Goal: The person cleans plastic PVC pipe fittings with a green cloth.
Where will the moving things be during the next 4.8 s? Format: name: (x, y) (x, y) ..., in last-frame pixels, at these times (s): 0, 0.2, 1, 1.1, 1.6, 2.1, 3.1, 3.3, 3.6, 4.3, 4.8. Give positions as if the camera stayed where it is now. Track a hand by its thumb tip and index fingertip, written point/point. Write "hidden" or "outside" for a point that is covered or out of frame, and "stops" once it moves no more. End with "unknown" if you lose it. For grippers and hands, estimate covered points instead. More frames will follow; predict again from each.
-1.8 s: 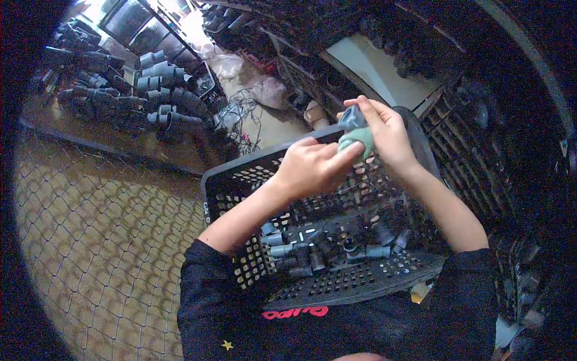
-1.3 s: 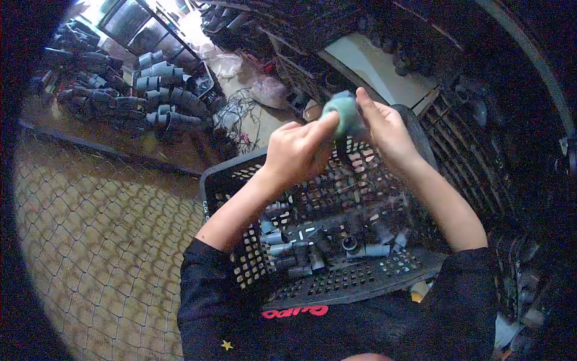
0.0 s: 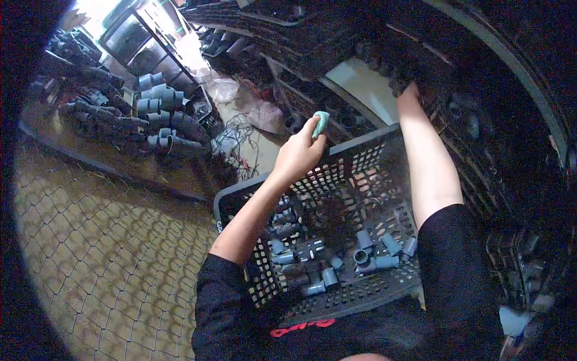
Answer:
green cloth: (320, 123) (320, 122) (290, 103) (290, 102) (280, 96) (336, 123) (339, 133) (334, 128) (334, 128) (342, 137) (343, 138)
gray threaded PVC adapter: (364, 239) (364, 239) (356, 207) (355, 202) (345, 169) (363, 132) (365, 138) (362, 139) (359, 139) (374, 142) (374, 134)
left hand: (324, 136)/(315, 120) (323, 135)/(315, 118) (297, 120)/(286, 101) (301, 117)/(292, 101) (282, 107)/(288, 101) (334, 151)/(338, 130) (334, 158)/(339, 133) (332, 154)/(335, 130) (333, 154)/(337, 131) (336, 159)/(343, 140) (340, 164)/(346, 139)
right hand: (401, 54)/(412, 63) (399, 56)/(412, 62) (349, 243)/(362, 225) (360, 248)/(365, 231) (344, 183)/(345, 163) (363, 129)/(354, 118) (359, 134)/(351, 126) (358, 129)/(344, 125) (359, 122)/(341, 123) (370, 120)/(350, 131) (373, 114)/(358, 128)

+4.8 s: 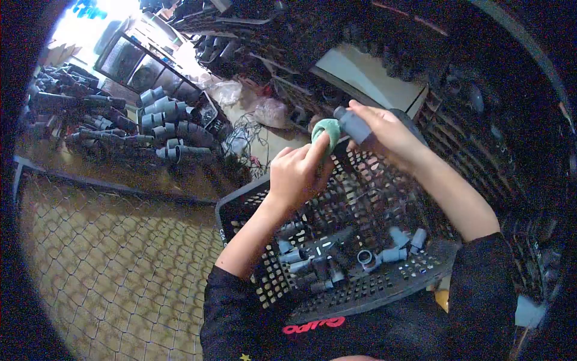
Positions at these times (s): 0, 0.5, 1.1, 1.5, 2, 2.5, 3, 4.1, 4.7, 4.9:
green cloth: (325, 133) (339, 139) (324, 131) (318, 131) (342, 148) (321, 132) (328, 140) (327, 140) (327, 140) (344, 157)
gray threaded PVC adapter: (352, 125) (351, 128) (342, 126) (342, 129) (335, 122) (340, 128) (332, 123) (328, 122) (335, 126) (336, 135)
left hand: (327, 160)/(328, 134) (331, 167)/(338, 146) (320, 158)/(324, 140) (317, 161)/(322, 144) (330, 172)/(339, 154) (323, 162)/(324, 141) (322, 162)/(326, 144) (322, 165)/(326, 147) (324, 165)/(329, 148) (330, 176)/(335, 160)
right hand: (354, 102)/(341, 120) (358, 107)/(344, 118) (345, 109)/(333, 131) (346, 108)/(331, 132) (341, 113)/(328, 133) (343, 116)/(326, 124) (341, 116)/(327, 120) (339, 122)/(329, 117) (339, 119)/(331, 117) (338, 119)/(331, 124)

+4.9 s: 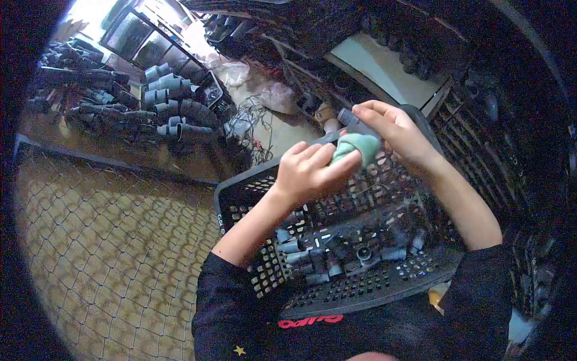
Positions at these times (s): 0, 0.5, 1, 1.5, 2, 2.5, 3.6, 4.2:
green cloth: (358, 149) (356, 135) (344, 125) (352, 131) (360, 127) (315, 103) (306, 103) (307, 103)
gray threaded PVC adapter: (354, 125) (356, 116) (359, 116) (363, 118) (366, 104) (372, 76) hidden hidden
left hand: (341, 168)/(349, 151) (342, 163)/(354, 144) (330, 146)/(346, 131) (336, 153)/(349, 135) (339, 148)/(356, 131) (321, 123)/(314, 107) (311, 125)/(304, 105) (312, 125)/(305, 106)
right hand: (359, 109)/(349, 114) (365, 104)/(355, 110) (366, 102)/(354, 110) (367, 98)/(349, 110) (374, 93)/(362, 103) (362, 79)/(374, 59) (420, 64)/(427, 66) (416, 66)/(420, 68)

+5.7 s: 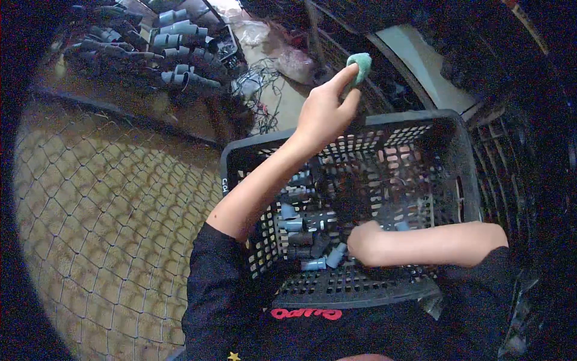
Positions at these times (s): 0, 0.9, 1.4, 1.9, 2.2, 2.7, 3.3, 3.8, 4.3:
green cloth: (359, 67) (397, 98) (383, 82) (400, 109) (394, 107) (388, 86) (395, 92) (384, 77) (393, 94)
blue-gray PVC elbow fitting: hidden (394, 79) (407, 93) (397, 85) (389, 85) (403, 103) (414, 107) (408, 97) (411, 96)
left hand: (356, 92)/(351, 68) (380, 119)/(394, 97) (375, 115)/(385, 91) (384, 126)/(399, 107) (381, 127)/(395, 107) (378, 118)/(391, 96) (379, 112)/(392, 96) (377, 108)/(389, 90) (377, 116)/(391, 101)
right hand: (360, 253)/(364, 246) (410, 69)/(384, 68) (429, 66)/(393, 75) (429, 69)/(393, 78) (422, 65)/(390, 78) (415, 75)/(399, 96) (424, 70)/(400, 88) (426, 72)/(399, 77) (423, 70)/(401, 78)

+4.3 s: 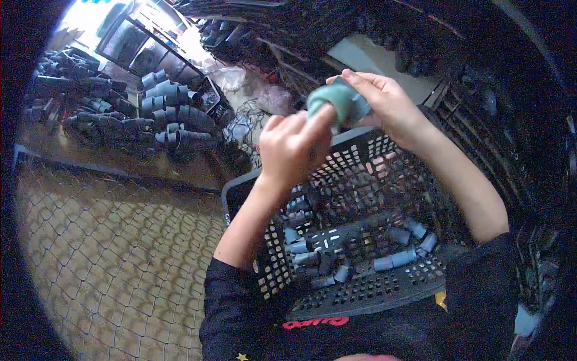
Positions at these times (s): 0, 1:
green cloth: (332, 104) (352, 128)
left hand: (325, 129)/(330, 111) (336, 148)/(347, 133)
right hand: (349, 71)/(335, 87) (344, 74)/(333, 100)

